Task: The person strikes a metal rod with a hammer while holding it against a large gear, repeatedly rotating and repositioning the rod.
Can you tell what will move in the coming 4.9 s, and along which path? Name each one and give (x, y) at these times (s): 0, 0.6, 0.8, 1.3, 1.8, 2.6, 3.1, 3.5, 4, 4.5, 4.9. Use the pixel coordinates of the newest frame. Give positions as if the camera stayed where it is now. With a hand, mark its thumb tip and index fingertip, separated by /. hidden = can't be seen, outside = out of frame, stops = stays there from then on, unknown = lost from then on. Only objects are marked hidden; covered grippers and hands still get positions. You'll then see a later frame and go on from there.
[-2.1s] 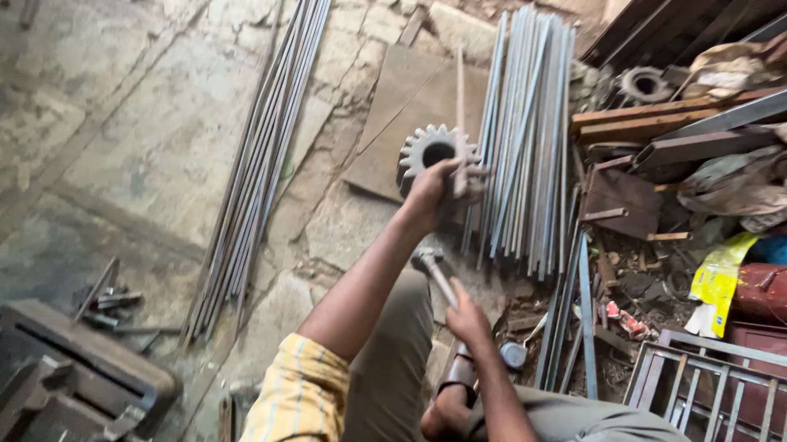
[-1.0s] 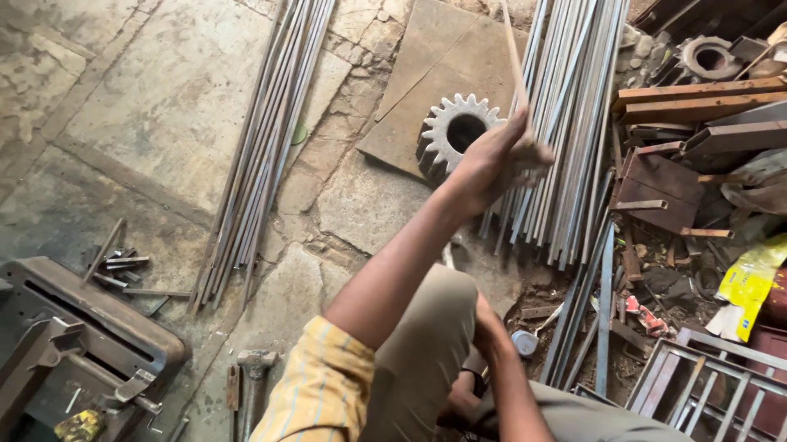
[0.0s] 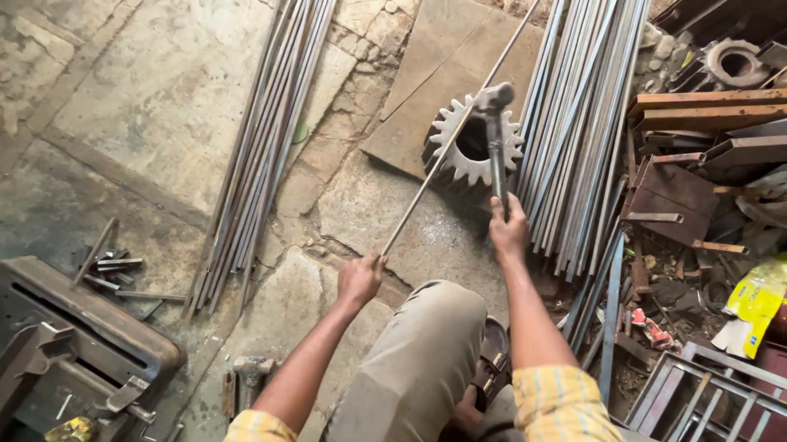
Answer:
metal-handled hammer: (497, 153) (485, 178) (486, 179) (500, 204) (531, 154) (558, 74) (514, 193) (651, 218) outside hidden hidden
thin square metal rod: (460, 125) (523, 132) (539, 122) (495, 142) (447, 150) (408, 212) (424, 145) (386, 122) outside outside outside
left hand: (385, 258)/(379, 260) (527, 188)/(550, 202) (546, 170)/(574, 189) (492, 144)/(514, 158) (380, 257)/(384, 272) (330, 327)/(327, 331) (337, 301)/(342, 307) (381, 42)/(402, 79) outside outside outside
right hand: (494, 195)/(503, 190) (481, 252)/(493, 237) (482, 250)/(492, 234) (492, 248)/(479, 270) (523, 221)/(506, 239) (544, 137)/(529, 169) (518, 229)/(506, 255) (607, 294)/(568, 285) outside unknown

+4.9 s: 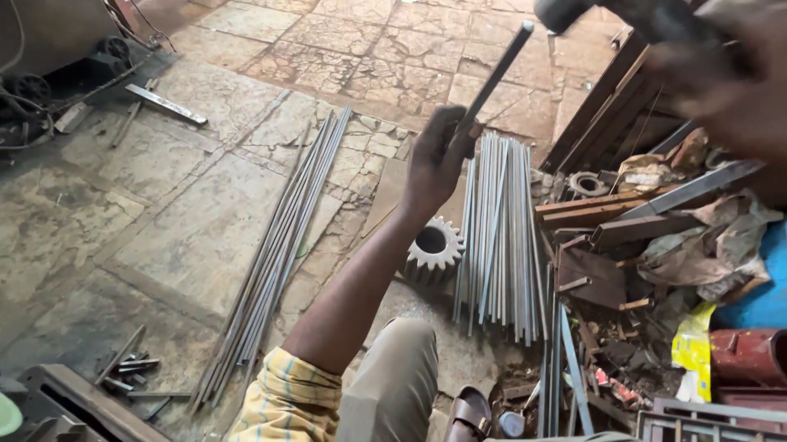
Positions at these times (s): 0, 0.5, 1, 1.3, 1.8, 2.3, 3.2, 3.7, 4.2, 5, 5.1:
metal-handled hammer: (652, 25) (520, 338) (441, 423) outside (439, 403) (441, 362) (447, 260) (440, 283) (443, 289) (461, 231) (446, 227)
thin square metal rod: (467, 120) (390, 119) (428, 221) (426, 194) (420, 193) (399, 232) (401, 266) (415, 233) (416, 212) (395, 259) (390, 266)
left hand: (470, 130)/(468, 119) (396, 112)/(393, 114) (423, 266)/(427, 240) (439, 235)/(463, 236) (432, 215)/(449, 238) (384, 301)/(379, 318) (339, 392)/(338, 403) (426, 271)/(437, 289) (430, 239)/(442, 258) (339, 356)/(341, 366) (332, 368)/(334, 379)
right hand: (667, 18)/(678, 33) (515, 330)/(513, 330) (430, 401)/(425, 404) (417, 406)/(415, 404) (423, 401)/(414, 408) (443, 405)/(439, 417) (442, 279)/(444, 277) (455, 311)/(456, 314) (459, 326)/(456, 336) (460, 278)/(451, 292) (446, 268)/(441, 279)

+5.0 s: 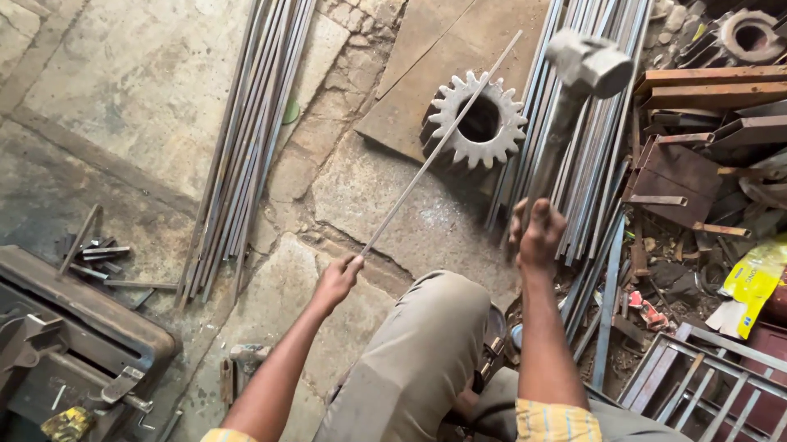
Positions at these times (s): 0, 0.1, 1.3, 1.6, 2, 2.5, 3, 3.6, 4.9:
metal-handled hammer: (559, 133) (535, 120) (496, 188) (494, 180) (490, 181) (496, 179) (543, 136) (506, 182) (511, 184)
thin square metal rod: (440, 145) (433, 154) (455, 171) (554, 146) (553, 140) (539, 136) (454, 129) (457, 137) (485, 155)
left hand: (361, 259)/(363, 266) (353, 272)/(355, 279) (452, 197)/(458, 196) (565, 228)/(603, 219) (571, 208)/(587, 250) (547, 200)/(569, 250) (373, 252)/(374, 266) (378, 267)/(382, 280) (477, 185)/(486, 207)
right hand: (541, 204)/(517, 213) (522, 184)/(505, 192) (501, 229)/(504, 246) (498, 234)/(496, 250) (505, 240)/(499, 258) (502, 237)/(493, 256) (537, 212)/(516, 229) (506, 223)/(498, 251) (517, 234)/(502, 257)

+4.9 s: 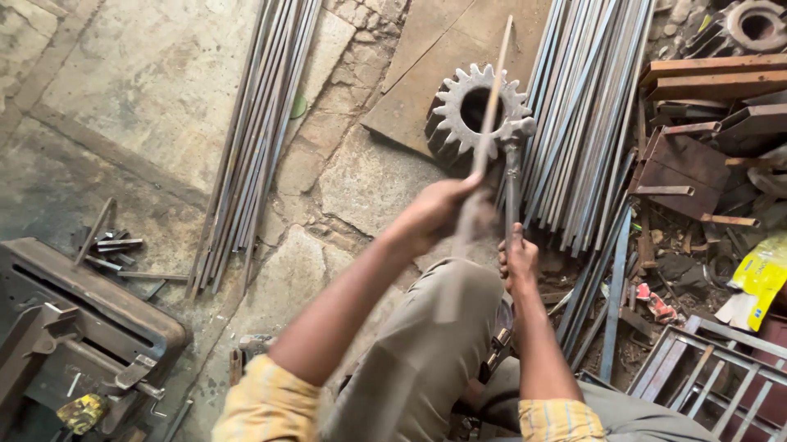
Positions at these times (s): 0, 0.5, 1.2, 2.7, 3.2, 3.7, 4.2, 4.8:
metal-handled hammer: (513, 178) (561, 109) (499, 179) (487, 196) (450, 232) (460, 236) (454, 239) (450, 235)
thin square metal rod: (484, 145) (437, 142) (448, 157) (454, 139) (548, 62) hidden hidden hidden
thin square metal rod: hidden hidden hidden hidden hidden hidden (280, 105) (319, 97)
left hand: (477, 174)/(486, 196) (351, 267)/(351, 272) (410, 249)/(415, 255) (378, 254)/(385, 271) (478, 179)/(476, 163) (354, 189)/(340, 179) (263, 219)/(259, 215) (315, 217)/(320, 225)
right hand: (519, 227)/(504, 251) (544, 191)/(521, 205) (500, 222)/(493, 249) (492, 242)/(487, 270) (492, 327)/(477, 319) (475, 334)/(465, 329) stops

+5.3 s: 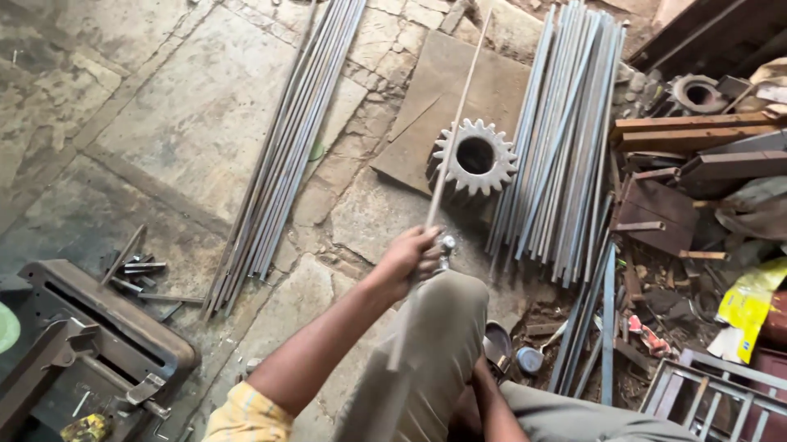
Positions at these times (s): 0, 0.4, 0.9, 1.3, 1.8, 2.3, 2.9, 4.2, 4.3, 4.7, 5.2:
metal-handled hammer: (445, 258) (442, 249) (439, 243) (483, 241) (513, 122) (506, 107) (483, 205) (511, 176) (529, 153) (492, 149) (486, 169)
thin square metal rod: (445, 166) (542, 159) (550, 149) (438, 156) (454, 137) (436, 162) (475, 166) (462, 131) (456, 139) (445, 160) (427, 196)
left hand: (435, 229)/(440, 233) (546, 196)/(580, 164) (552, 166)/(578, 181) (392, 289)/(398, 300) (397, 237)/(398, 246) (365, 291)/(367, 298) (457, 254)/(470, 260) (394, 236)/(395, 247) (385, 248)/(386, 260) (372, 278)/(374, 286) (352, 323)/(354, 333)
right hand: (460, 325)/(452, 318) (459, 320)/(449, 316) (465, 313)/(455, 312) (494, 298)/(487, 313) (509, 180)/(502, 196) (499, 167)/(495, 187) (494, 238)/(494, 261) (514, 224)/(500, 245) (525, 213)/(509, 229) (495, 191)/(491, 215) (490, 207)/(487, 231)

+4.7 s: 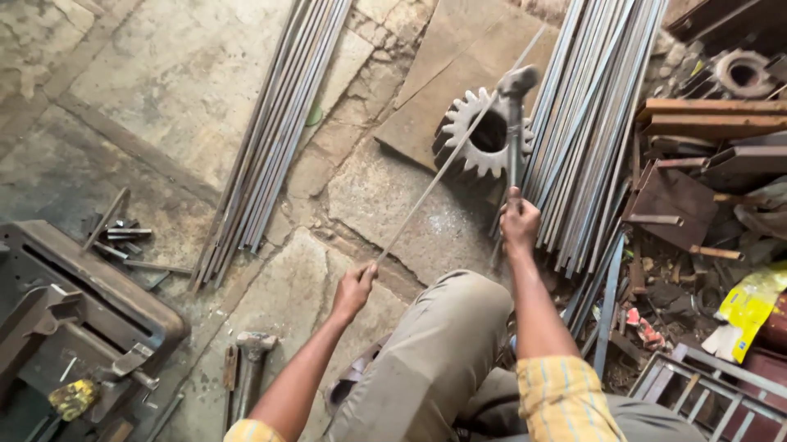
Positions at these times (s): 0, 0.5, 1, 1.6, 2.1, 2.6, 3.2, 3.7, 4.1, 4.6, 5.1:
metal-handled hammer: (515, 138) (504, 158) (503, 201) (495, 180) (497, 179) (503, 202) (543, 138) (525, 123) (506, 181) (497, 198) (496, 195)
thin square metal rod: (460, 145) (437, 183) (476, 171) (614, 168) (620, 158) (480, 152) (450, 159) (413, 208) (415, 181) outside (490, 103)
left hand: (373, 269)/(373, 276) (349, 315)/(350, 324) (484, 177)/(492, 172) (601, 166)/(631, 182) (602, 154)/(636, 184) (485, 151)/(484, 162) (358, 284)/(360, 293) (321, 346)/(322, 350) (320, 323)/(319, 323) outside (502, 118)/(497, 117)
right hand: (514, 186)/(506, 210) (505, 201)/(498, 225) (506, 243)/(498, 267) (500, 254)/(497, 262) (495, 260)/(495, 267) (505, 241)/(496, 265) (532, 203)/(517, 220) (522, 181)/(510, 204) (509, 216)/(496, 241) (504, 231)/(495, 260) (504, 227)/(494, 255)

